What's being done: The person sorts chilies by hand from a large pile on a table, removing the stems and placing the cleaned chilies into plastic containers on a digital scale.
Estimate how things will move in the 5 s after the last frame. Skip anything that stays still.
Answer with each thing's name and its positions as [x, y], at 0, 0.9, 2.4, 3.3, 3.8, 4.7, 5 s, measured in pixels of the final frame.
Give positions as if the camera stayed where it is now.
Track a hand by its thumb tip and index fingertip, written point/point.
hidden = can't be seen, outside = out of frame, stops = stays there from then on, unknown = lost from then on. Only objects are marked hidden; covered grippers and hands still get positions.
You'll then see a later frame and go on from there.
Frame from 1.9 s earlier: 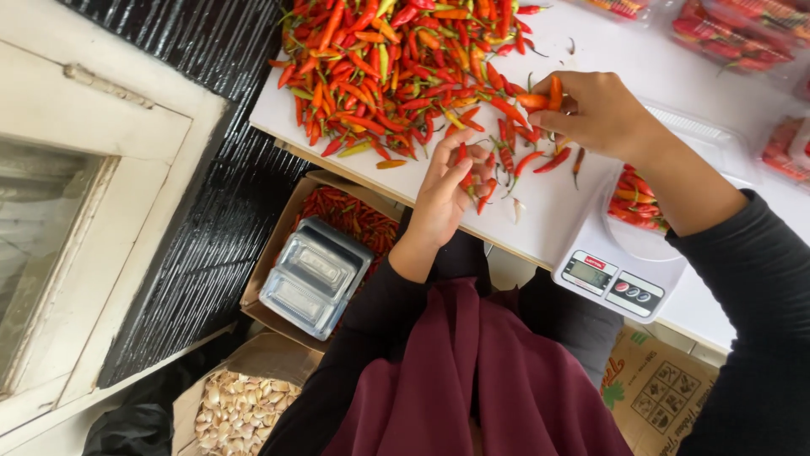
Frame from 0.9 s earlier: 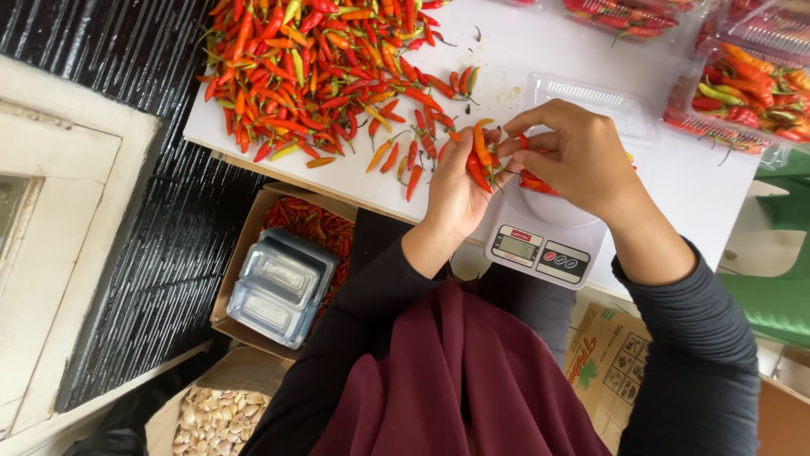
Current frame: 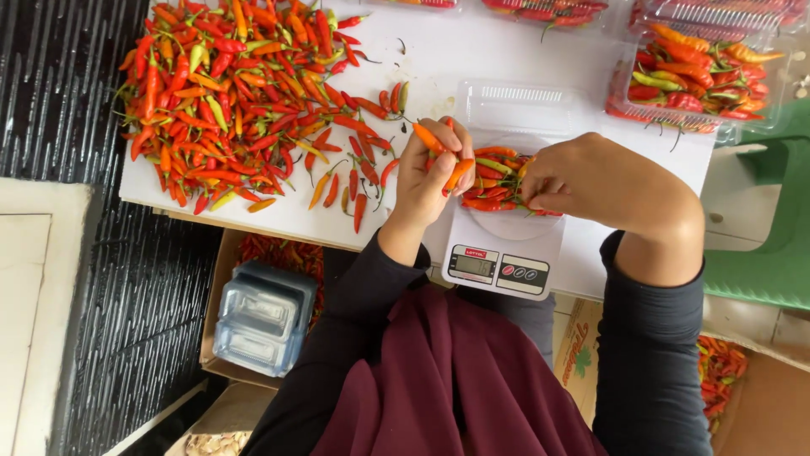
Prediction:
handful of red and orange chilies: [443, 158] [438, 153] [445, 161] [440, 152] [457, 161] stops
left hand: [447, 155]/[457, 152] [447, 152]/[452, 148] [472, 159]/[466, 149] [458, 154]/[464, 143] [473, 157]/[485, 140] [471, 161]/[482, 146] [463, 167]/[471, 145]
right hand: [540, 203]/[534, 209] [513, 205]/[521, 201] [523, 183]/[503, 162] [526, 194]/[518, 199] [492, 159]/[487, 117] [569, 176]/[567, 177] [565, 180]/[585, 186]

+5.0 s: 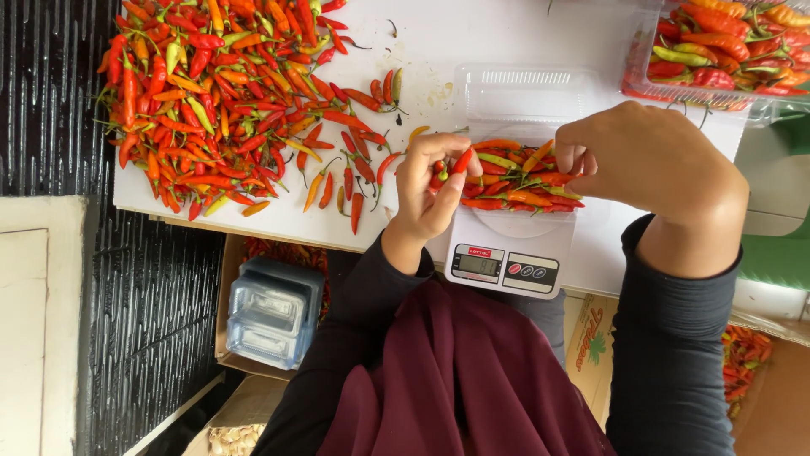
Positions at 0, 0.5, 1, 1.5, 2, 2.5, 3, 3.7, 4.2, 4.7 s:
handful of red and orange chilies: [452, 167] [455, 162] [451, 174] [423, 161] [427, 153] [419, 153] [426, 169] [412, 147] [422, 132] [458, 136]
left hand: [458, 171]/[466, 146] [465, 162]/[465, 146] [473, 173]/[464, 169] [437, 154]/[450, 146] [440, 173]/[442, 128] [440, 170]/[416, 129] [442, 164]/[422, 150] [414, 153]/[434, 118] [423, 139]/[412, 87] [469, 156]/[454, 118]
right hand: [573, 176]/[595, 182] [556, 172]/[559, 165] [471, 184]/[479, 173] [507, 152]/[510, 130] [490, 185]/[484, 175] [439, 179]/[424, 158] [435, 186]/[438, 157] [530, 139]/[522, 135] [530, 161]/[522, 156] [513, 144]/[502, 126]

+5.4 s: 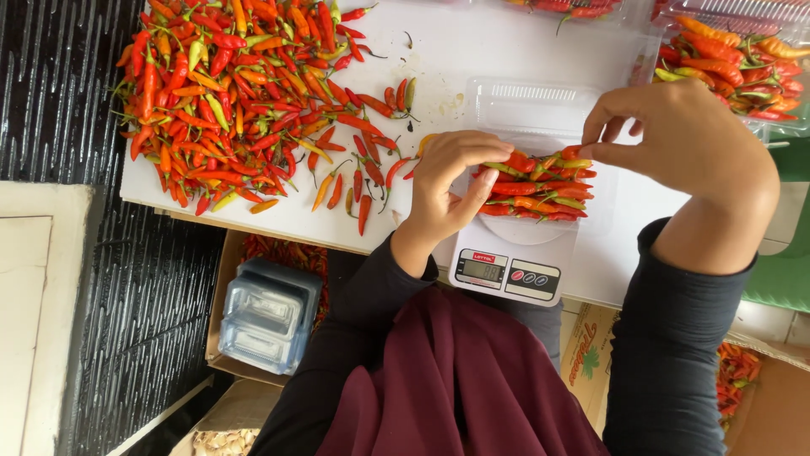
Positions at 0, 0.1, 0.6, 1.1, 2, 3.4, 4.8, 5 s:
left hand: [493, 168]/[508, 159] [497, 170]/[514, 164] [521, 187]/[534, 173] [514, 187]/[526, 174] [324, 165]/[328, 147] [267, 160]/[279, 150] stops
right hand: [587, 150]/[590, 151] [585, 159]/[586, 159] [576, 174]/[557, 166] [560, 173]/[559, 174] [438, 187]/[425, 169] [348, 73]/[328, 80] [300, 66]/[292, 55] [279, 78]/[294, 60]

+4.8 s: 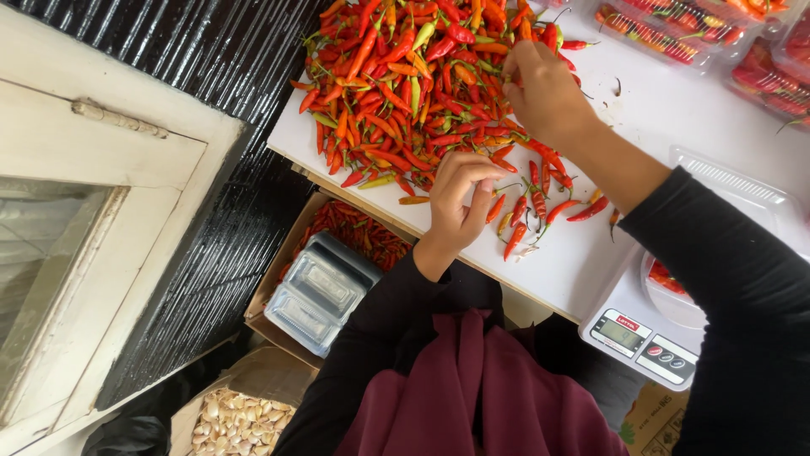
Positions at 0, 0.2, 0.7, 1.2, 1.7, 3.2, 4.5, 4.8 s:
small bunch of red and green chilies: hidden hidden [522, 92] [621, 127] [762, 256] outside outside outside
left hand: [488, 177]/[503, 173] [487, 178]/[504, 174] [488, 179]/[504, 175] [499, 187]/[512, 182] [753, 310]/outside [804, 330]/outside [765, 318]/[762, 329] [767, 301]/outside
right hand: [509, 86]/[511, 74] [482, 90]/[504, 78] [506, 103]/[515, 89] [614, 134]/[624, 126] [757, 267]/[738, 253] outside outside outside

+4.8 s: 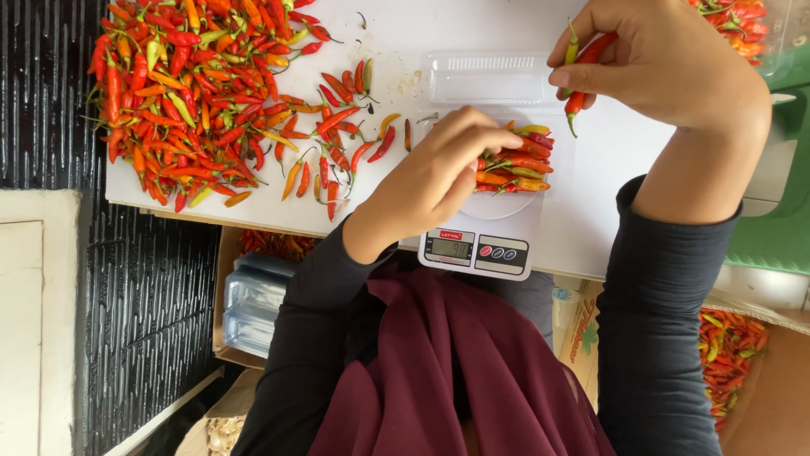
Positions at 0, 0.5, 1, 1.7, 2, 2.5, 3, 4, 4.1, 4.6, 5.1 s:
small bunch of red and green chilies: [582, 70] [580, 70] [576, 71] [563, 82] [540, 94] [521, 114] [556, 96] [524, 128] [524, 129] [498, 144] [512, 130]
left hand: [465, 161]/[515, 146] [512, 174]/[533, 159] [509, 173]/[504, 175] [494, 172]/[511, 174] [514, 177]/[508, 185] [513, 168]/[504, 147] [463, 165]/[463, 162] [473, 159]/[477, 151] [459, 151]/[467, 143] [475, 166]/[464, 156] [490, 166]/[496, 154]
right hand: [554, 77]/[558, 75] [554, 79]/[559, 76] [551, 80]/[555, 76] [541, 90]/[546, 85] [523, 116]/[525, 111] [506, 133]/[502, 127] [531, 117]/[535, 103] [516, 141]/[511, 139] [519, 143]/[507, 146] [495, 153]/[501, 145] [526, 131]/[532, 130]

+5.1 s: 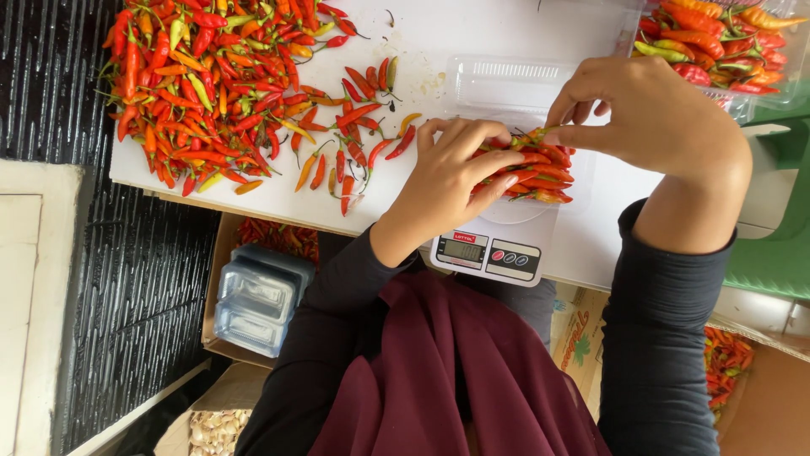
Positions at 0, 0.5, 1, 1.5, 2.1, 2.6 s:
small bunch of red and green chilies: [537, 136] [485, 148] [490, 152] hidden hidden hidden
left hand: [514, 170]/[521, 158] [451, 148]/[472, 141] [475, 158]/[471, 162] [481, 157]/[477, 158] [449, 125]/[434, 80] [443, 127]/[432, 77]
right hand: [551, 137]/[556, 137] [494, 148]/[493, 146] [506, 151]/[494, 152] [521, 133]/[526, 121] [519, 96]/[529, 64] [519, 51]/[533, 21]

